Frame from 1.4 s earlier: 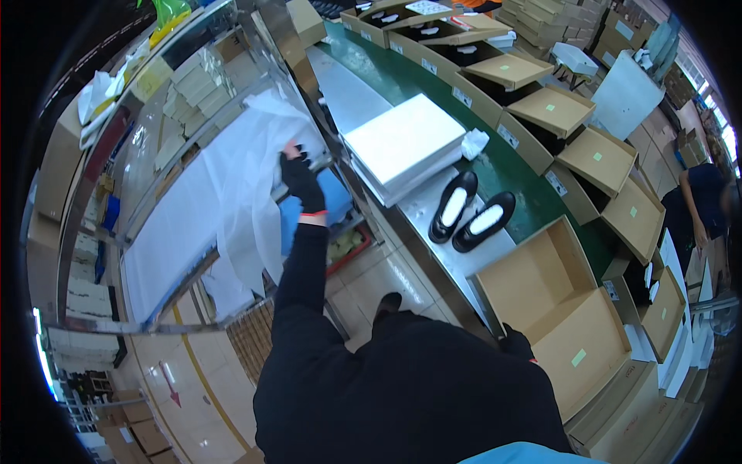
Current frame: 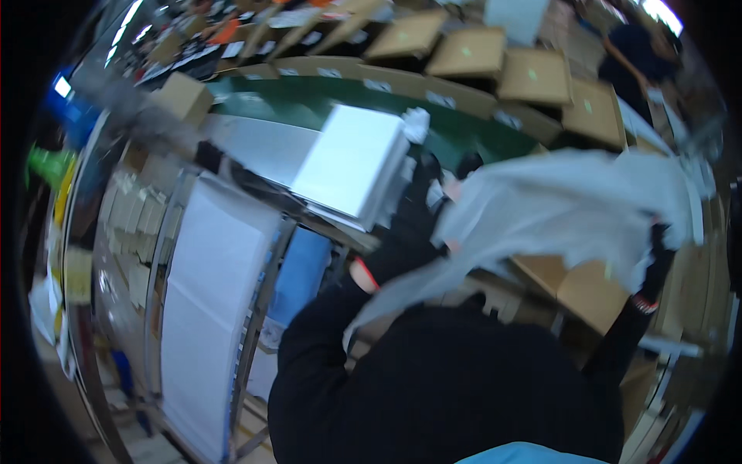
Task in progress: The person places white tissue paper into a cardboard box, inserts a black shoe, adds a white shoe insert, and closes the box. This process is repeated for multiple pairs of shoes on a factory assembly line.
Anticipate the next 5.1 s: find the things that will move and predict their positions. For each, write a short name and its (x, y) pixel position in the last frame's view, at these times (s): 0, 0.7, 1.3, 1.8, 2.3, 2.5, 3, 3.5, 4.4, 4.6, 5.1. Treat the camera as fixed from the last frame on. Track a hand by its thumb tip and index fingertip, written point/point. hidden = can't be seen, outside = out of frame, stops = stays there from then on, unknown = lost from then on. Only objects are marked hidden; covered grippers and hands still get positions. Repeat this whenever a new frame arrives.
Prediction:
white tissue paper sheet: (539, 209) (578, 241) (559, 233) (568, 226) (561, 229) (569, 224) (564, 229) (587, 237) (580, 211) stops
black ankle boot: (429, 183) (429, 183) (429, 183) (429, 183) (429, 183) (429, 183) (429, 183) (429, 183) (429, 183) (429, 183) (415, 197)
left hand: (450, 246)/(454, 192) (487, 144)/(490, 142) (443, 121)/(447, 111) (506, 210)/(508, 190) (501, 212)/(513, 187) (503, 215)/(517, 189) (501, 225)/(509, 196) (508, 231)/(513, 199) (497, 97)/(503, 97) (505, 99)/(518, 103) (397, 251)/(396, 217)
right hand: (647, 219)/(647, 229) (685, 281)/(679, 273) (672, 317)/(675, 315) (679, 289)/(700, 292) (603, 255)/(617, 244) (589, 184)/(595, 180) (554, 194)/(568, 170) (536, 239)/(553, 205) (619, 148)/(565, 129) (545, 160)/(494, 169) (632, 209)/(601, 191)

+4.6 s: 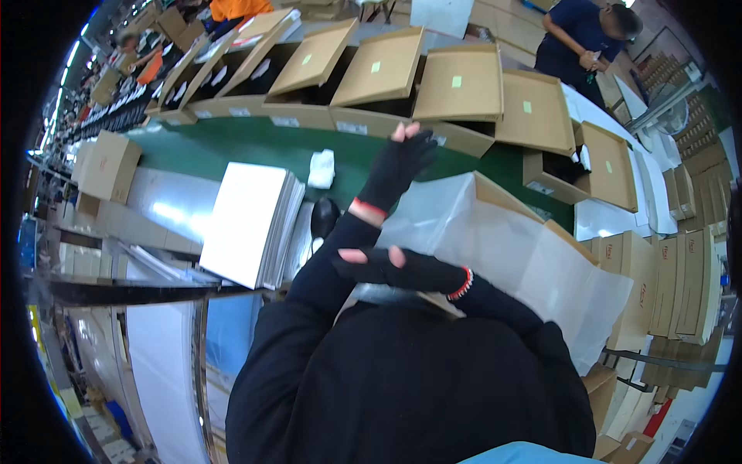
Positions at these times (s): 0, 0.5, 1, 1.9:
black ankle boot: (323, 226) (322, 244) (298, 229) (471, 237)
left hand: (392, 134)/(415, 131) (312, 301)/(308, 266) (264, 230)/(264, 225) (420, 269)/(431, 239)
right hand: (419, 237)/(359, 252) (566, 251)/(517, 245) (476, 242)/(453, 231) (484, 231)/(472, 227)

